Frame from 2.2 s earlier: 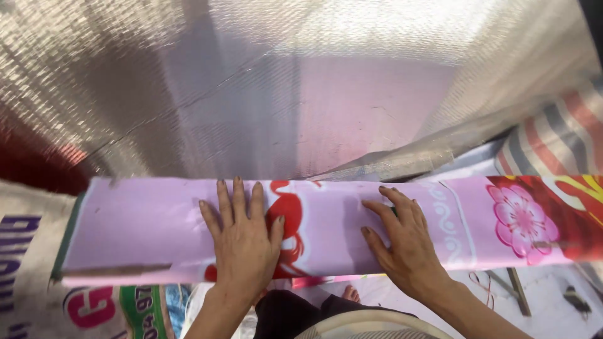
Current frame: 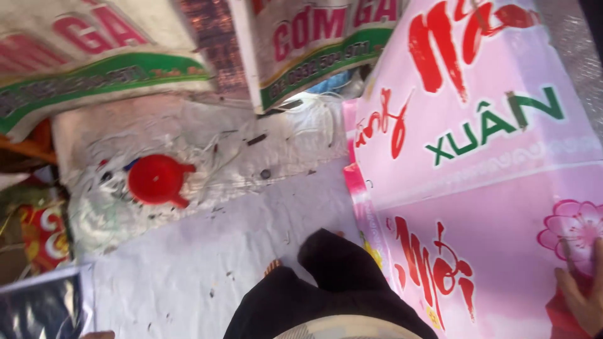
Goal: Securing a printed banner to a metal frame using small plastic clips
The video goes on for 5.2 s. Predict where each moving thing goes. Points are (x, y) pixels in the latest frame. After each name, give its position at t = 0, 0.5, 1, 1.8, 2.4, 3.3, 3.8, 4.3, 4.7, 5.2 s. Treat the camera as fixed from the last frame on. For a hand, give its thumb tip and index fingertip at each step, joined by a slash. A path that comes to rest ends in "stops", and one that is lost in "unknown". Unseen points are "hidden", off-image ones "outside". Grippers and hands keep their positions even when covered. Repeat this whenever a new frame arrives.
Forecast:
pink printed banner: (481, 188) (480, 207) (536, 240) (555, 250) (560, 252) (556, 254) (554, 252) (548, 253) (553, 255) (552, 249)
left hand: (123, 305)/(126, 310) outside (499, 315)/(482, 292) outside outside (568, 338)/outside (569, 335)/outside (561, 338)/outside outside outside
right hand: (559, 268)/(589, 241) (594, 258)/(593, 233) outside outside outside outside outside outside outside outside

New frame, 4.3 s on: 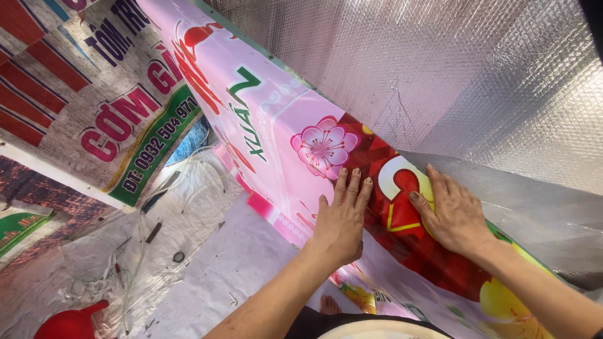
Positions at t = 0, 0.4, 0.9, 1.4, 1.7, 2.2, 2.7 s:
pink printed banner: (306, 184) (308, 183) (302, 180) (275, 122) (269, 130) (255, 134) (245, 175)
left hand: (354, 240)/(369, 181) (367, 234)/(368, 181) (370, 221)/(358, 170) (295, 123)/(290, 109) (240, 81)/(216, 80) (227, 83)/(214, 89) (205, 166)/(203, 166)
right hand: (412, 192)/(428, 167) (412, 190)/(427, 169) (415, 193)/(425, 165) (358, 162)/(368, 135) (362, 168)/(380, 140) (353, 170)/(359, 167) (300, 214)/(310, 209)

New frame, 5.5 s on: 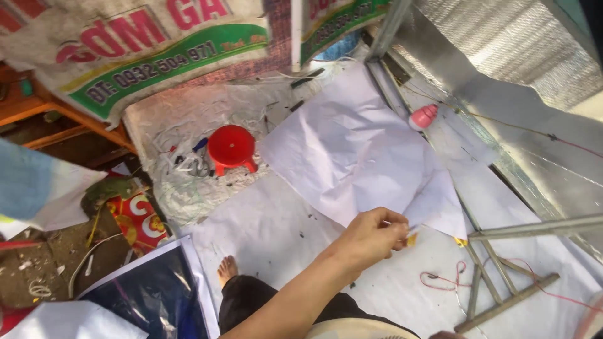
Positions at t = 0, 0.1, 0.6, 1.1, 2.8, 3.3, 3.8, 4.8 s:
small clips: hidden hidden hidden hidden hidden hidden outside (293, 193)
left hand: (409, 231)/(405, 227) (331, 215)/(340, 214) (140, 195)/(154, 192) (99, 222)/(112, 219) unknown
right hand: (425, 329)/(425, 329) (404, 302)/(401, 304) (274, 233)/(275, 237) (279, 213)/(283, 218) (100, 258)/(117, 264) (50, 253)/(69, 252) outside (302, 193)/(302, 188)

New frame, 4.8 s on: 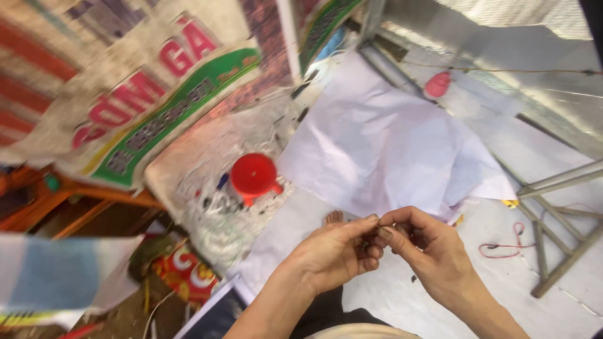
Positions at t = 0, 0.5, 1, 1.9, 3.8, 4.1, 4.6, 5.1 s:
pink printed banner: (382, 151) (382, 151) (382, 151) (353, 202) hidden (416, 103) (425, 90) (420, 108)
small clips: (374, 234) (485, 105) (494, 96) (370, 144) hidden hidden hidden hidden
left hand: (380, 216)/(385, 226) (504, 92)/(505, 105) (495, 92)/(502, 99) (380, 146)/(380, 151) (396, 163)/(401, 171) (406, 146)/(406, 146) unknown
right hand: (384, 231)/(380, 223) (497, 105)/(498, 105) (507, 83)/(508, 83) (388, 201)/(385, 206) unknown

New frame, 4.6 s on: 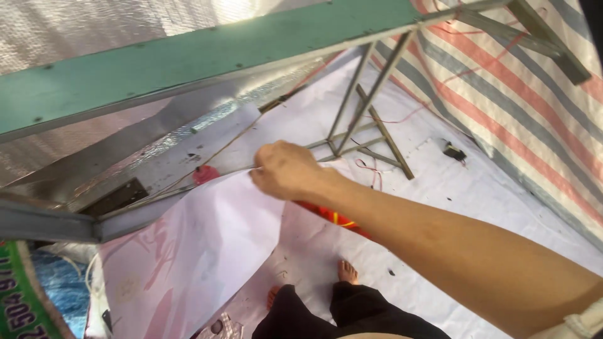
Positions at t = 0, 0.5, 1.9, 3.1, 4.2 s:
pink printed banner: (207, 245) (194, 287) (217, 269) (172, 274) (144, 212)
right hand: (254, 172)/(266, 178) (221, 196)/(242, 204) (281, 290)/(291, 300) (350, 167)/(334, 150) (326, 70)/(312, 59)

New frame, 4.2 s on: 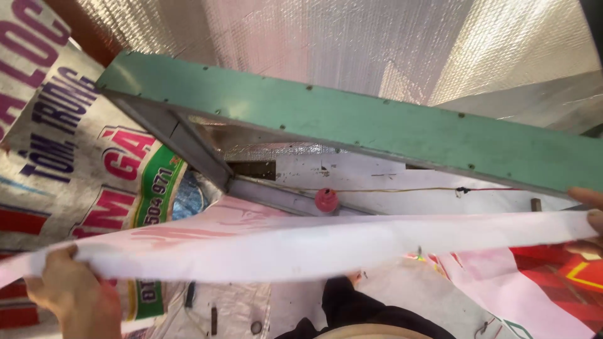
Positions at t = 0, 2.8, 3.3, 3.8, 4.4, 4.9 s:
pink printed banner: (320, 247) (536, 149) (447, 124) (397, 133) (393, 128) (387, 126)
right hand: (586, 214)/(569, 188) (494, 119)/(494, 110) (474, 112)/(474, 101) (469, 124)/(469, 107) (483, 121)/(473, 107) outside

